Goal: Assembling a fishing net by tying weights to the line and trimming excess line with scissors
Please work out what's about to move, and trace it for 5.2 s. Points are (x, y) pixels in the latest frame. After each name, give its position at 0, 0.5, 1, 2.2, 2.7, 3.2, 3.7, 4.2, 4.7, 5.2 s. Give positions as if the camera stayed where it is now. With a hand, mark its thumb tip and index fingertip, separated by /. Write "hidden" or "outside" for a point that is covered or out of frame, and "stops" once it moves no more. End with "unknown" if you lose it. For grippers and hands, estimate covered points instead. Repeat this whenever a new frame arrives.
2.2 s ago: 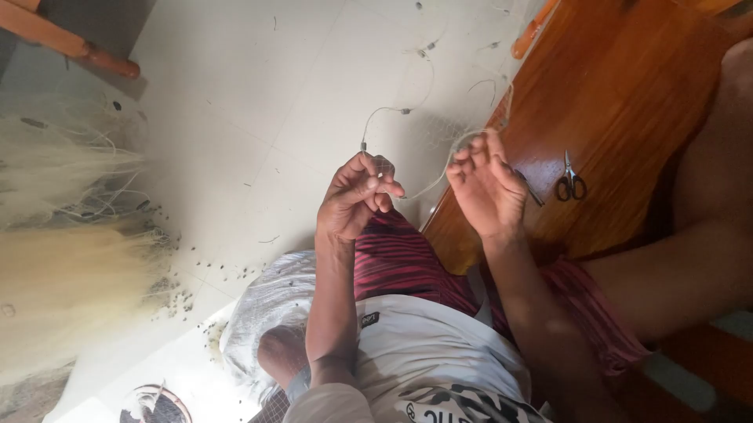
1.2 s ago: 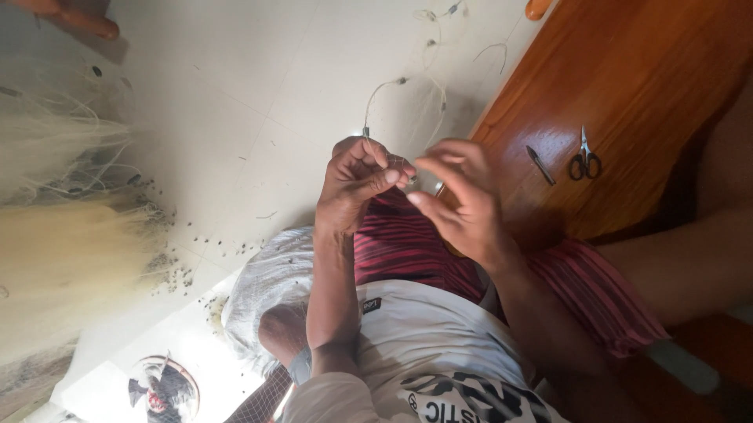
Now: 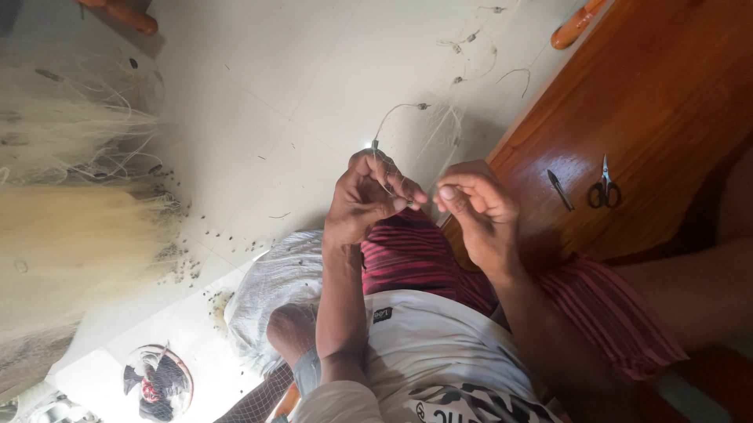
black-handled scissors: (605, 186) (605, 186) (631, 177) (610, 173) (612, 165) (422, 270) (399, 274) (403, 270) (387, 269) (334, 247)
fishing net line with small weights: (376, 142) (381, 138) (390, 129) (336, 132) (389, 125) (399, 122) (396, 121) (392, 122) (381, 126) (384, 139)
left hand: (403, 199)/(386, 183) (403, 189)/(380, 176) (407, 178)/(386, 171) (355, 175)/(343, 174) (378, 175)/(366, 169) (394, 176)/(379, 169) (404, 177)/(381, 172) (394, 177)/(374, 173) (383, 180)/(363, 176) (384, 194)/(360, 185)
right hand: (444, 190)/(440, 186) (572, 199)/(576, 193) (588, 198)/(590, 195) (613, 183)/(609, 185) (615, 171)/(624, 155) (447, 287)/(433, 266) (420, 281)/(413, 280) (421, 277)/(408, 257) (446, 259)/(445, 221) (414, 241)/(410, 206)

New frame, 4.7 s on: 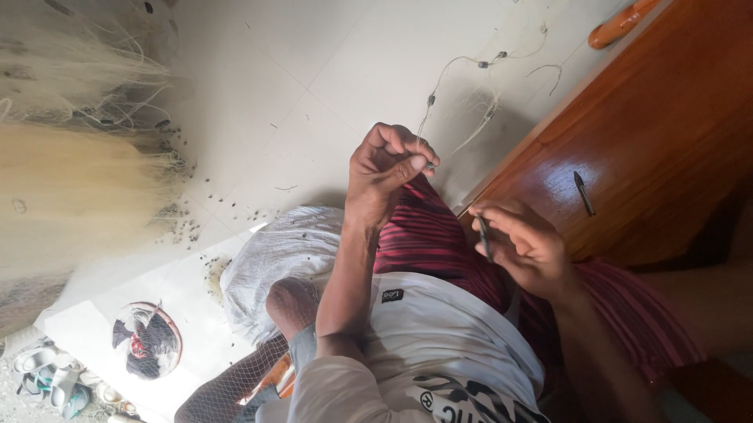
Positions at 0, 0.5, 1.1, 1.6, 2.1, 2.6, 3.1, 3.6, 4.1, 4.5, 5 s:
black-handled scissors: (484, 235) (451, 208) (455, 204) (456, 210) (472, 216) (466, 209) (469, 212) stops
fishing net line with small weights: (431, 101) (434, 114) (446, 118) (441, 117) (442, 117) (448, 120) (450, 123) (447, 125) stops
left hand: (422, 159)/(402, 151) (423, 172)/(401, 159) (435, 178)/(413, 165) (433, 180)/(411, 166) (435, 178)/(413, 168) (441, 183)/(420, 170) (438, 187)/(419, 175) stops
right hand: (471, 249)/(476, 210) (447, 226)/(448, 188) (450, 219)/(453, 185) (454, 224)/(452, 190) (466, 226)/(467, 192) (467, 225)/(464, 190) (473, 227)/(464, 196) stops

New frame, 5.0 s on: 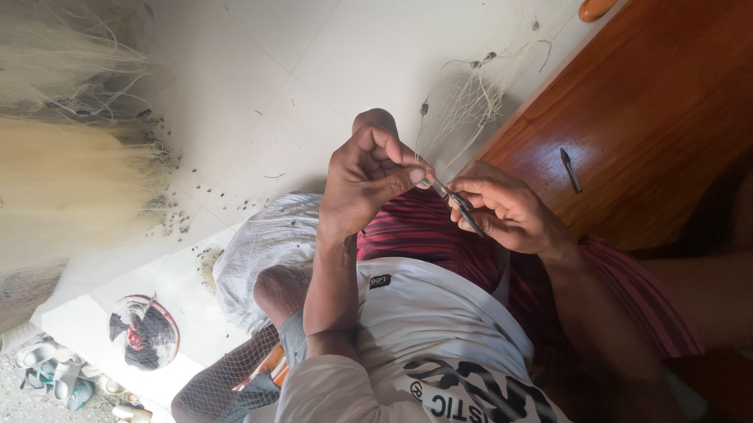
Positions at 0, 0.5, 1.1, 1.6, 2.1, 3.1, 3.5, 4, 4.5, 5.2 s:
black-handled scissors: (458, 202) (457, 204) (461, 210) (479, 197) (531, 159) (503, 168) (503, 167) (605, 133) (586, 143) (539, 149)
fishing net line with small weights: (424, 108) (427, 110) (429, 112) (431, 105) (475, 74) (482, 84) (480, 88) (469, 45) (488, 50) (498, 54)
left hand: (419, 173)/(403, 158) (418, 173)/(402, 158) (421, 178)/(405, 163) (423, 164)/(401, 152) (467, 133)/(448, 112) (480, 148)/(469, 121) (478, 151)/(466, 121) (461, 104)/(442, 66) (472, 96)/(455, 68) (484, 106)/(477, 62)
right hand: (465, 217)/(447, 185) (465, 221)/(446, 188) (465, 220)/(443, 191) (483, 215)/(468, 178) (530, 174)/(535, 127) (511, 183)/(505, 146) (511, 181)/(507, 152) (583, 163)/(612, 105) (583, 153)/(595, 113) (540, 165)/(554, 128)

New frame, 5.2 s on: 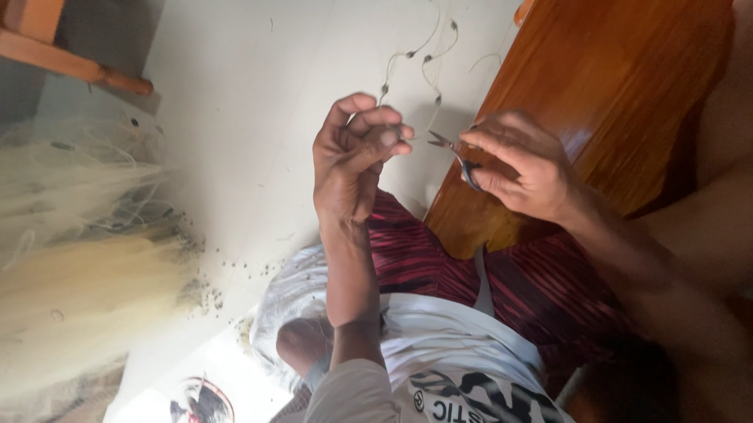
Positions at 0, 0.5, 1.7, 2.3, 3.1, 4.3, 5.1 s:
black-handled scissors: (459, 156) (451, 157) (493, 140) (472, 152) (527, 171) (471, 151) (474, 145)
fishing net line with small weights: (385, 90) (400, 95) (376, 85) (368, 101) (405, 76) (421, 109) (429, 114)
left hand: (390, 136)/(370, 102) (408, 140)/(393, 103) (379, 128)/(363, 104) (374, 136)/(360, 117) (392, 99)/(398, 99) (411, 129)/(408, 118) (424, 120)/(419, 110)
right hand: (466, 170)/(465, 134) (460, 169)/(453, 136) (487, 155)/(489, 115) (475, 172)/(469, 140) (548, 191)/(528, 157) (493, 165)/(476, 139) (494, 151)/(475, 133)

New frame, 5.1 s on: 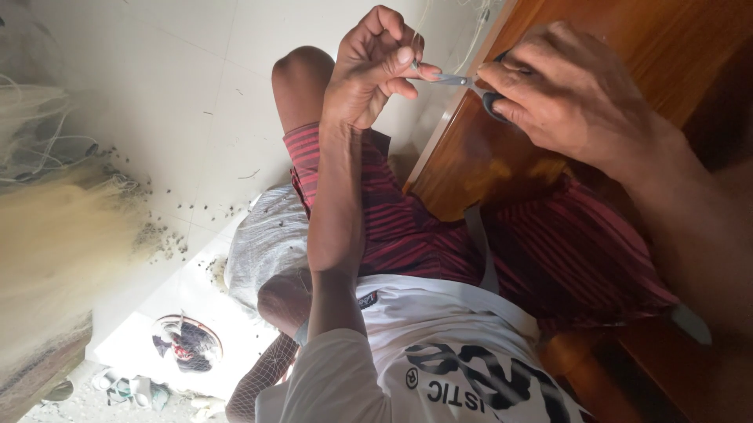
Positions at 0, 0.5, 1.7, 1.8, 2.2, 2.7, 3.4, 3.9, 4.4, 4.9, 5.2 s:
black-handled scissors: (475, 86) (481, 88) (574, 61) (545, 56) (510, 119) hidden hidden hidden hidden (520, 183) (520, 183)
fishing net line with small weights: (415, 41) (420, 43) (402, 17) (395, 17) (380, 15) (414, 17) outside outside outside outside outside
left hand: (408, 52)/(401, 34) (412, 56)/(405, 38) (405, 48)/outside (403, 44)/(405, 1) (405, 51)/(388, 36) (434, 70)/(419, 51) (432, 63)/(396, 52) (429, 71)/(388, 57) (424, 61)/(391, 48) (428, 65)/(390, 49) (429, 72)/(395, 48)
right hand: (501, 94)/(478, 70) (501, 90)/(481, 72) (536, 74)/(547, 23) (518, 67)/(524, 24) (506, 134)/(519, 122) (463, 76)/(454, 55) (456, 66)/(452, 65) (447, 73)/(446, 71) (450, 66)/(450, 66) stops

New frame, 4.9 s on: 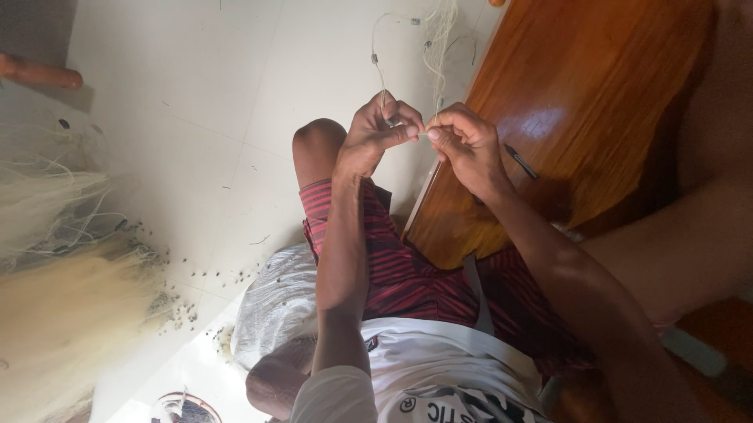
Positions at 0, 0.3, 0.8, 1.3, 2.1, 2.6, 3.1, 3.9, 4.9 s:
black-handled scissors: (478, 200) (478, 200) (478, 200) (478, 200) (474, 174) (436, 168) (454, 113) (464, 197) hidden
fishing net line with small weights: (380, 78) (385, 77) (379, 72) (352, 60) (327, 68) (335, 75) (326, 72) (340, 69) (354, 77)
left hand: (415, 131)/(386, 121) (416, 135)/(389, 119) (413, 123)/(387, 113) (370, 99)/(358, 98) (348, 112)/(338, 102) (355, 116)/(344, 105) (342, 113)/(337, 98) (353, 119)/(350, 108) (383, 146)/(375, 136)
right hand: (430, 128)/(428, 130) (430, 127)/(427, 129) (428, 130)/(426, 127) (477, 146)/(476, 135) (485, 176)/(493, 173) (480, 176)/(457, 141) (467, 123)/(462, 97) (409, 118)/(397, 114) (417, 135)/(427, 123)

